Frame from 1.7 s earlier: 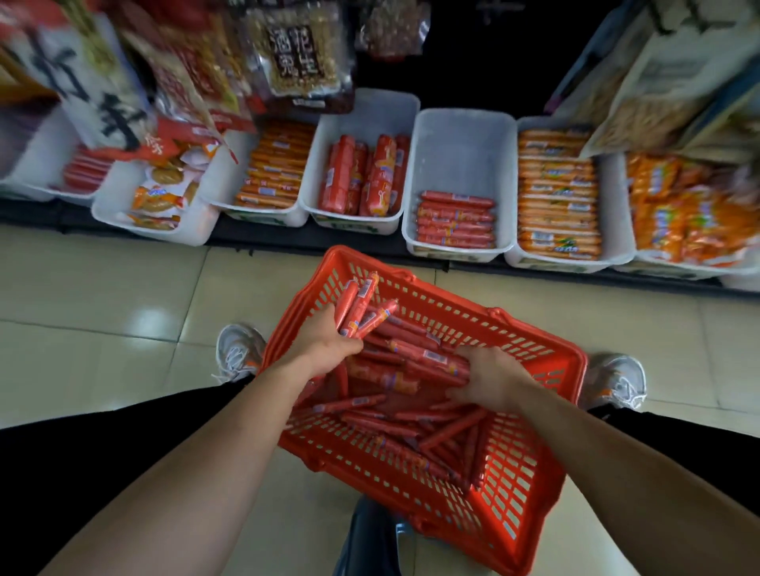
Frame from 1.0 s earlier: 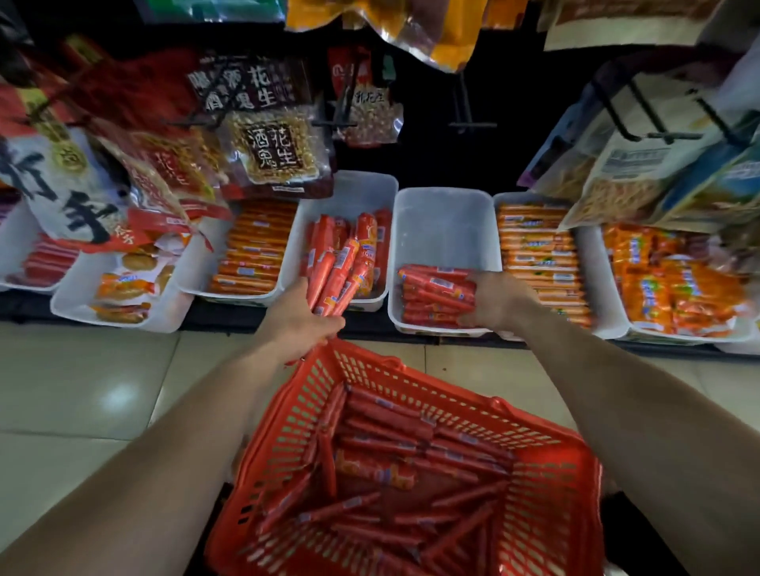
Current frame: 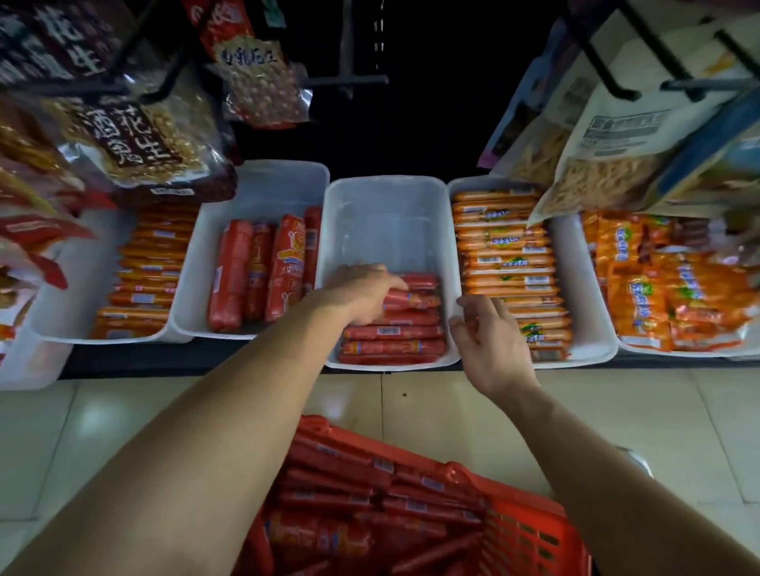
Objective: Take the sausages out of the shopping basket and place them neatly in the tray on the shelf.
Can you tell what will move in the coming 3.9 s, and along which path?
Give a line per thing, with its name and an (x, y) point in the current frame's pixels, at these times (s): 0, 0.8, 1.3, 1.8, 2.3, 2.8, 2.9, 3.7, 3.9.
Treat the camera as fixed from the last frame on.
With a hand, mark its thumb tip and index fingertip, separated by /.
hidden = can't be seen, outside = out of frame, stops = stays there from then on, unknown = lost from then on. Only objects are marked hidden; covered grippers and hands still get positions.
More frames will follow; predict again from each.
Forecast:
thick red sausage: (318, 533) (318, 533) (318, 533) (318, 533) (327, 537) (310, 533) (295, 508) (250, 530) (199, 518)
thick red sausage: (338, 466) (338, 466) (338, 466) (338, 466) (338, 466) (328, 475) (334, 489) (347, 522) (324, 511)
left hand: (389, 313)/(407, 281) (401, 296)/(396, 263) (325, 393)/(318, 356) outside/(264, 546) (320, 572)/(316, 509) (302, 566)/(300, 508) (290, 547)/(277, 499) outside/(240, 549) outside/(191, 532)
right hand: (455, 318)/(460, 300) (433, 320)/(463, 286) (428, 371)/(458, 322) outside/(383, 505) (396, 551)/(397, 487) (357, 517)/(367, 493) (352, 527)/(364, 483) (342, 572)/(372, 534) outside/(351, 521)

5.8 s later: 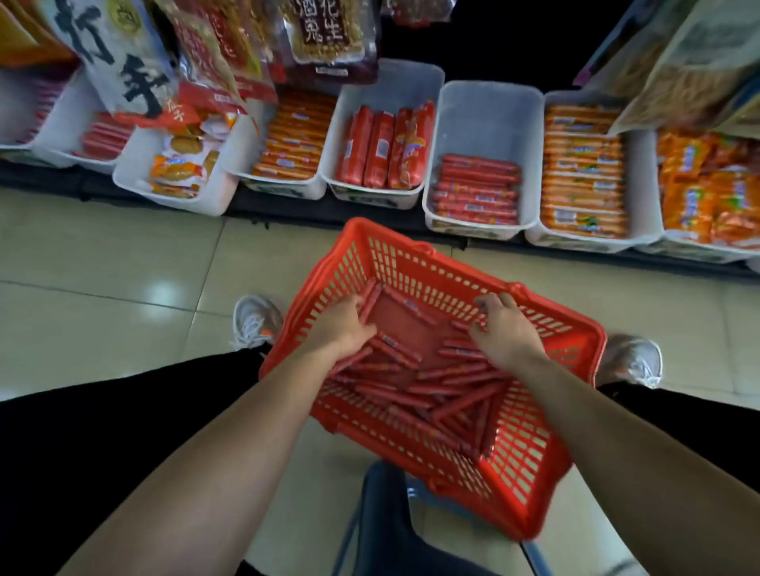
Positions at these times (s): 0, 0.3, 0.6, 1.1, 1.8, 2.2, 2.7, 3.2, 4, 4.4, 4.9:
bunch of thin red sausages: hidden hidden hidden (390, 331) (393, 336) (402, 355) (403, 346) (387, 327) (391, 199) (379, 152) (390, 154)
bunch of thin red sausages: hidden (466, 348) (466, 348) (461, 355) (459, 360) (451, 374) (454, 367) (462, 351) (520, 177) (472, 169) (460, 188)
left hand: (375, 327)/(363, 306) (387, 358)/(365, 308) (394, 348)/(364, 299) (385, 353)/(383, 320) (391, 355)/(387, 323) (403, 382)/(402, 340) (405, 360)/(392, 335) (398, 351)/(390, 333) (413, 219)/(399, 199) (402, 163)/(383, 144) (411, 164)/(392, 139)
right hand: (472, 327)/(476, 304) (462, 381)/(481, 328) (455, 391)/(480, 328) (464, 377)/(468, 346) (457, 380)/(460, 349) (454, 398)/(454, 368) (453, 392)/(456, 368) (446, 377)/(454, 361) (500, 204)/(517, 187) (474, 197)/(481, 170) (449, 205)/(447, 180)

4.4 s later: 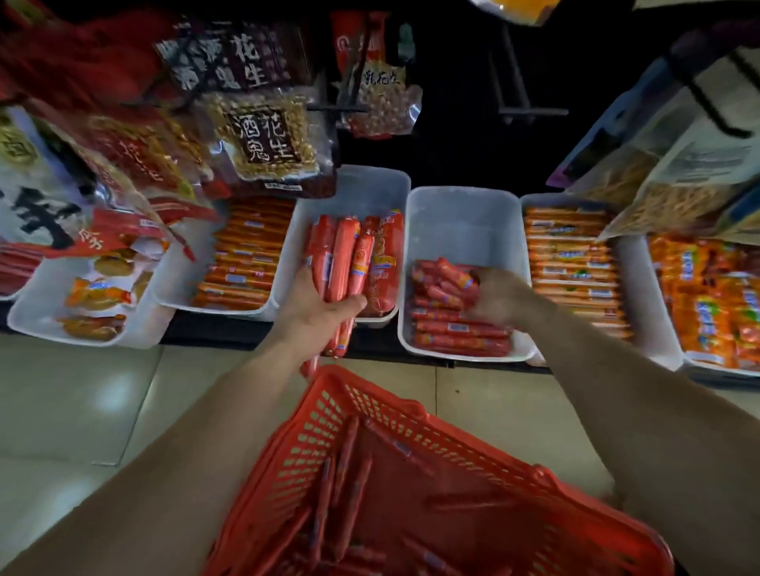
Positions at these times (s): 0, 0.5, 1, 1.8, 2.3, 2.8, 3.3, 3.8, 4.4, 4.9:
red shopping basket: (422, 523) (422, 523) (422, 523) (422, 523) (422, 523) (422, 523) (422, 523) (422, 523) (425, 511) (424, 496)
bunch of thin red sausages: (340, 283) (352, 282) (361, 284) (372, 282) (451, 269) (464, 286) stops
bunch of thin red sausages: (451, 285) (441, 312) (446, 315) (449, 320) (459, 327) stops
bunch of thin red sausages: hidden hidden hidden hidden hidden hidden hidden hidden (331, 526) (335, 487)
left hand: (367, 300)/(343, 272) (379, 296)/(354, 264) (386, 307)/(362, 275) (398, 301)/(377, 269) (462, 293)/(452, 256) (485, 293)/(484, 274) (484, 290)/(478, 260) (386, 479)/(381, 445) (311, 488)/(300, 446) (371, 527)/(327, 471)
right hand: (458, 319)/(461, 283) (429, 333)/(423, 299) (464, 326)/(449, 308) (458, 334)/(451, 305) (534, 314)/(528, 299) (531, 318)/(534, 311) (527, 320)/(534, 310) (494, 435)/(498, 398) (470, 439)/(476, 385) (449, 525)/(483, 469)

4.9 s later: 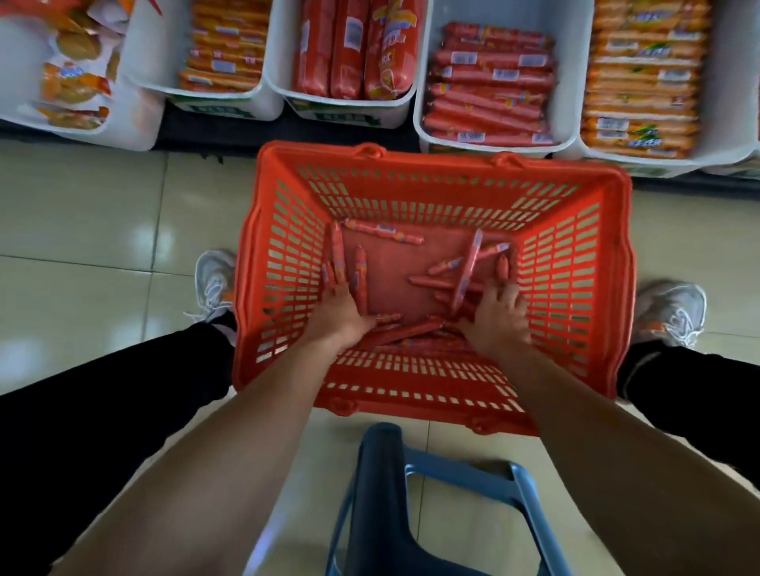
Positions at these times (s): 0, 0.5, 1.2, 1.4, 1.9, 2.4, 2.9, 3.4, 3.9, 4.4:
bunch of thin red sausages: (347, 285) (358, 277) (384, 299) (399, 315) (398, 307) (360, 259) (356, 264) (353, 220) (351, 22) outside
bunch of thin red sausages: (481, 285) (463, 277) (453, 276) (451, 295) (448, 297) (427, 301) (427, 297) (520, 192) outside (484, 43)
left hand: (381, 318)/(340, 277) (382, 305)/(332, 255) (384, 317)/(377, 283) (397, 339)/(393, 297) (397, 331)/(383, 290) (369, 284)/(349, 250) (367, 289)/(345, 255) (372, 250)/(346, 205) (380, 82)/(355, 30) (388, 7)/outside
right hand: (451, 321)/(491, 278) (431, 286)/(503, 252) (447, 297)/(461, 265) (438, 337)/(458, 277) (435, 333)/(461, 289) (429, 332)/(439, 291) (431, 326)/(438, 302) (513, 245)/(524, 207) (496, 30)/outside (475, 113)/(487, 36)

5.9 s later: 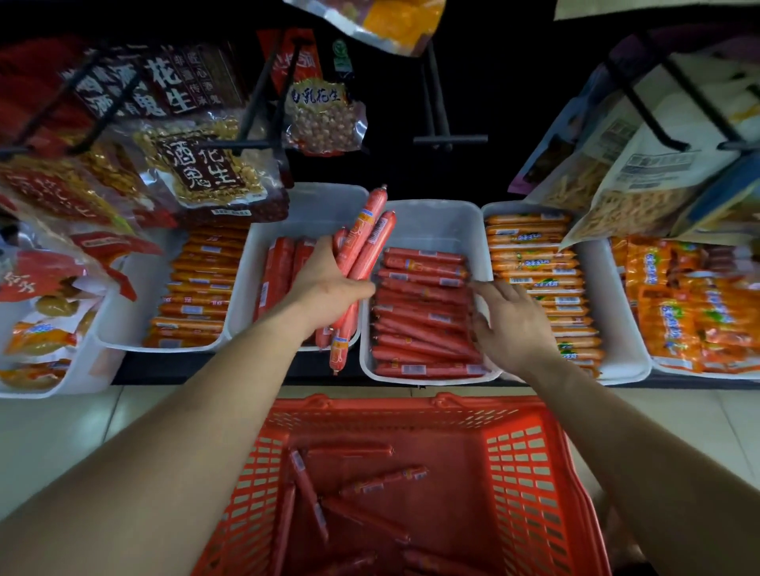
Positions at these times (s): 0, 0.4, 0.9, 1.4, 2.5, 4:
bunch of thin red sausages: (356, 264) (442, 248) (436, 290) (413, 277) (420, 298) (420, 298)
bunch of thin red sausages: (425, 297) (426, 316) stops
bunch of thin red sausages: hidden hidden hidden hidden (295, 566) (321, 527)
bunch of thin red sausages: hidden hidden hidden hidden (417, 571) (376, 493)
left hand: (376, 287)/(357, 251) (452, 270)/(435, 230) (435, 315)/(453, 259) (385, 297)/(416, 252) outside/(298, 537) (320, 554)/(306, 521)
right hand: (476, 316)/(469, 284) (499, 322)/(500, 304) (480, 282)/(485, 243) (450, 304)/(441, 260) (419, 552)/(415, 501) (383, 530)/(388, 467)

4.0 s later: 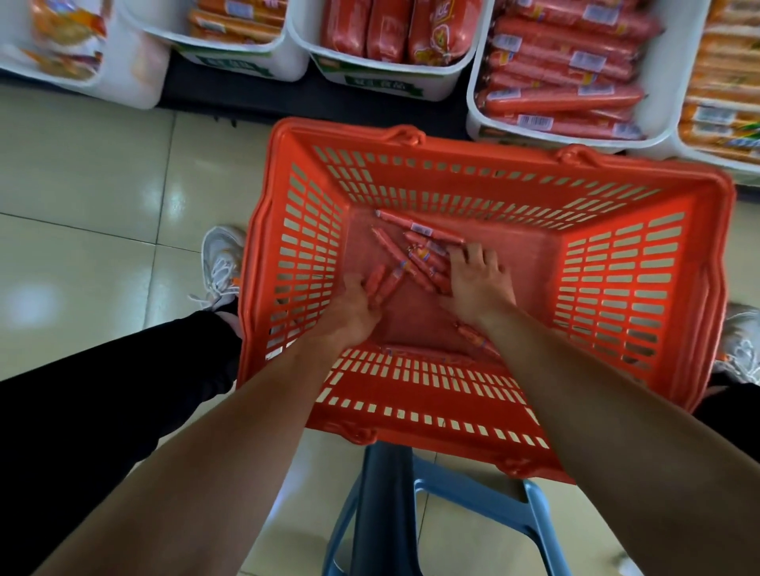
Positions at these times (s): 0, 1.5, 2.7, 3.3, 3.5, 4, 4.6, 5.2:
bunch of thin red sausages: (378, 289) (402, 260) outside outside outside outside outside outside
bunch of thin red sausages: (439, 267) (487, 293) outside outside (589, 25) stops
left hand: (376, 308)/(363, 282) (406, 288)/(388, 266) (447, 76)/(418, 26) outside outside outside outside (471, 176)/(463, 147)
right hand: (437, 303)/(452, 252) (480, 330)/(506, 292) (620, 22)/outside (572, 59)/outside (654, 34)/outside (611, 20)/outside (612, 9)/outside (614, 159)/(623, 114)

